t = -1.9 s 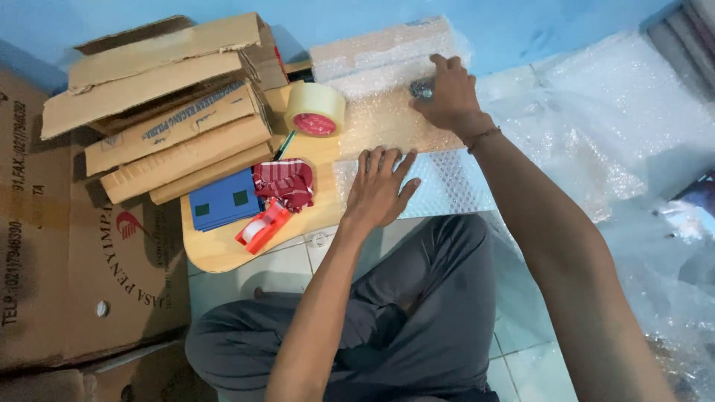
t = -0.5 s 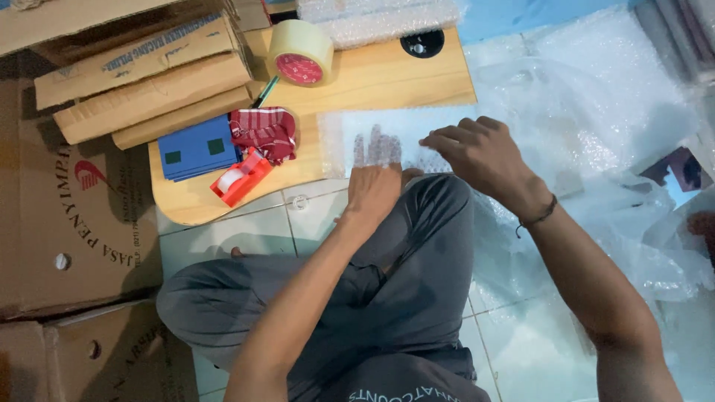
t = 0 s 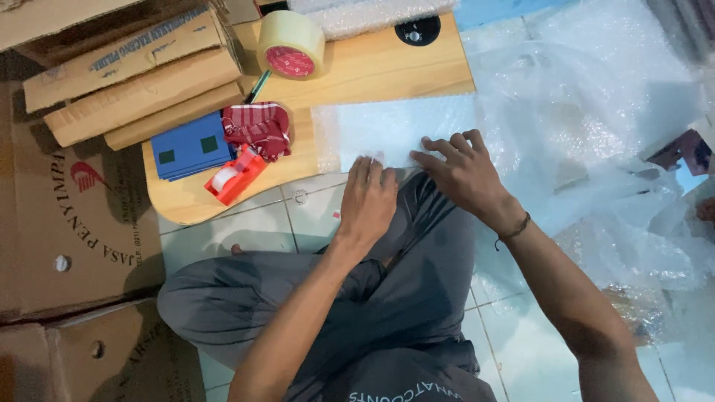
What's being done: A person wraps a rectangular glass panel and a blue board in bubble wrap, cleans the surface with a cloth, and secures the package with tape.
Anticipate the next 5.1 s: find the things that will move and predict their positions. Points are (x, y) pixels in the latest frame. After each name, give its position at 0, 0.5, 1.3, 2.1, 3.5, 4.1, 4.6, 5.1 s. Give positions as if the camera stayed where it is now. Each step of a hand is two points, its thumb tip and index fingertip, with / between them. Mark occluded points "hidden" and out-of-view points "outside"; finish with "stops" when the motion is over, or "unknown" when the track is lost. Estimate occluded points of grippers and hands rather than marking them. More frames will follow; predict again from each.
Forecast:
red tape dispenser: (235, 175) (235, 175) (235, 175) (235, 175) (235, 175) (272, 193) (274, 195) (292, 201)
left hand: (393, 181)/(390, 170) (379, 165)/(385, 151) (369, 167)/(382, 160) (382, 182)/(378, 162) (296, 167)/(261, 149) (270, 210)/(260, 186) (268, 208)/(266, 188) (281, 212)/(277, 190)
right hand: (425, 160)/(416, 155) (424, 162)/(410, 152) (455, 166)/(461, 146) (414, 138)/(419, 121) (459, 123)/(451, 112) (295, 189)/(281, 171) (297, 200)/(298, 193) (324, 197)/(325, 197)

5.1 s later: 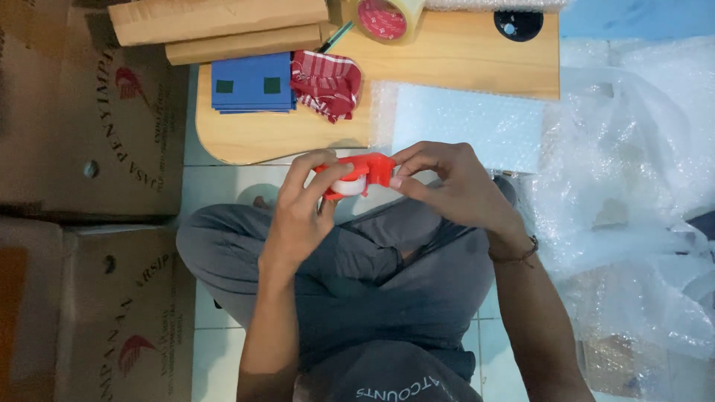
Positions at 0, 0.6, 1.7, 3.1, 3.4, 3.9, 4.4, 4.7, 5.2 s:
red tape dispenser: (357, 176) (371, 179) (380, 187) (379, 196) (300, 138) (290, 124) (297, 123) stops
left hand: (341, 184)/(355, 161) (358, 185)/(368, 166) (367, 194)/(370, 170) (379, 209)/(364, 174) (308, 151)/(282, 125) (295, 136)/(261, 108) (388, 190)/(373, 164) (429, 182)/(433, 168) (444, 172)/(457, 171)
right hand: (397, 182)/(396, 181) (416, 179)/(410, 178) (422, 186)/(419, 189) (442, 183)/(433, 195) (448, 183)/(440, 177) (435, 186)/(433, 177) (426, 202)/(455, 171) (445, 201)/(474, 188) (464, 190)/(487, 183)

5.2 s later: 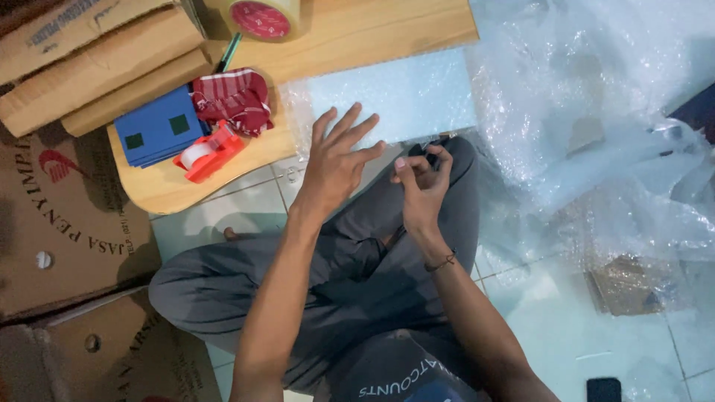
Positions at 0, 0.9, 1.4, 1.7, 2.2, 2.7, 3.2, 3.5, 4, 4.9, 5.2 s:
light blue rectangular board: (392, 102) (391, 102) (390, 104) (389, 103) (390, 103) (387, 106) (388, 109) (389, 108) (388, 109) (391, 116) (376, 105)
clear bubble wrap sheet: (389, 103) (388, 104) (386, 105) (387, 104) (388, 104) (385, 107) (386, 110) (387, 109) (386, 110) (389, 117) (376, 106)
left hand: (372, 151)/(384, 147) (371, 146)/(383, 152) (368, 144)/(378, 143) (369, 148)/(384, 152) (368, 146)/(387, 147) (368, 152)/(383, 154) (370, 154)/(386, 157) (369, 153)/(384, 154) (361, 155)/(387, 146) (364, 160)/(386, 150) (351, 148)/(374, 138)
right hand: (404, 161)/(428, 146) (394, 152)/(435, 140) (390, 151)/(429, 141) (392, 151)/(426, 140) (393, 150)/(428, 139) (393, 156)/(417, 146) (390, 156)/(418, 137) (386, 152)/(402, 137) (391, 150)/(391, 164) (396, 157)/(390, 161) (450, 147)/(427, 146)

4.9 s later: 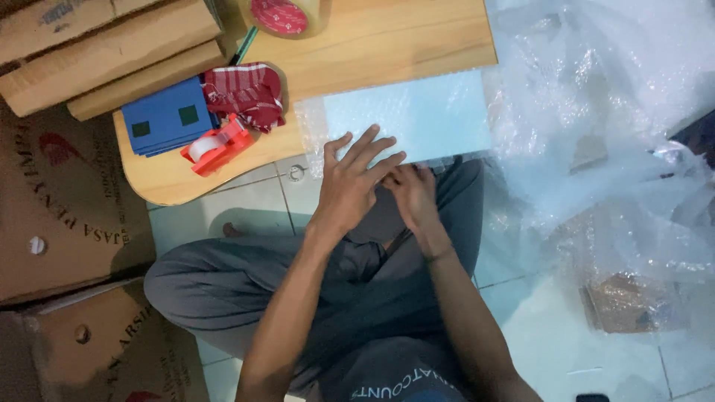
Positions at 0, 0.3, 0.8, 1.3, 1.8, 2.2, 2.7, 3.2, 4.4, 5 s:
light blue rectangular board: (407, 121) (397, 111) (395, 112) (399, 117) (394, 120) (399, 118) (402, 117) (399, 116) (394, 115) (395, 121)
left hand: (381, 165)/(404, 157) (369, 153)/(393, 144) (362, 155)/(390, 147) (372, 163)/(392, 148) (412, 159)/(420, 160) (414, 150)/(425, 151) (403, 158)/(423, 156) (408, 166)/(421, 159) (411, 167)/(417, 157) (401, 158)/(422, 146)
right hand: (408, 162)/(401, 165) (465, 156)/(441, 153) (423, 156)/(412, 159) (424, 160)/(409, 169) (421, 167)/(406, 173) (416, 173)/(400, 180) (432, 180)/(417, 181) (436, 167)/(425, 174) (413, 178)/(413, 170) (406, 185)/(413, 187)

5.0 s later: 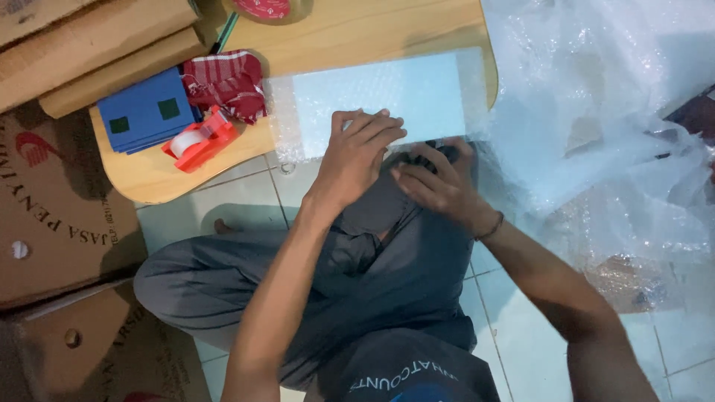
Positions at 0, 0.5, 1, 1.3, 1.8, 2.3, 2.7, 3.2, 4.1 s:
light blue rectangular board: (379, 106) (380, 106) (381, 110) (386, 114) (394, 121) (386, 115) stops
clear bubble wrap sheet: (379, 107) (380, 107) (381, 111) (385, 115) (391, 122) (385, 116) (380, 110) stops
left hand: (387, 145)/(407, 132) (388, 146)/(407, 133) (390, 145)/(404, 146) (397, 151)/(408, 154) (397, 155)/(412, 150) (396, 152)/(406, 153) (396, 143)/(409, 139) (401, 155)/(414, 137) (408, 162)/(414, 137)
right hand: (392, 172)/(400, 174) (421, 157)/(411, 155) (409, 153)/(396, 157) (406, 151)/(395, 157) (415, 147)/(414, 142) (407, 155)/(407, 148) (495, 129)/(464, 141) (480, 120)/(481, 122) (490, 107)/(492, 105)

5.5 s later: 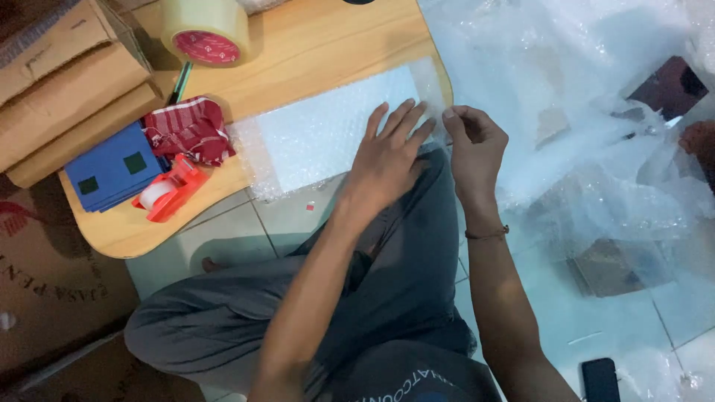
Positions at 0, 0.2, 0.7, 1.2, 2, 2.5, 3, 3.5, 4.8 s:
clear bubble wrap sheet: (341, 128) (337, 130) (329, 133) (327, 132) (326, 134) (338, 137) (339, 134) (330, 130) (337, 124)
left hand: (423, 160)/(431, 122) (405, 165)/(396, 122) (394, 160)/(396, 120) (398, 160)/(396, 118) (395, 163)/(381, 106) (269, 179)/(251, 169) (278, 181)/(279, 185) (271, 178)/(271, 181) (301, 173)/(286, 175)
right hand: (451, 114)/(449, 111) (443, 113)/(448, 111) (400, 136)/(400, 130) (425, 136)/(413, 107) (387, 159)/(383, 121) (410, 140)/(408, 113) (423, 138)/(431, 118) (405, 94)/(413, 76) (407, 84)/(383, 52)

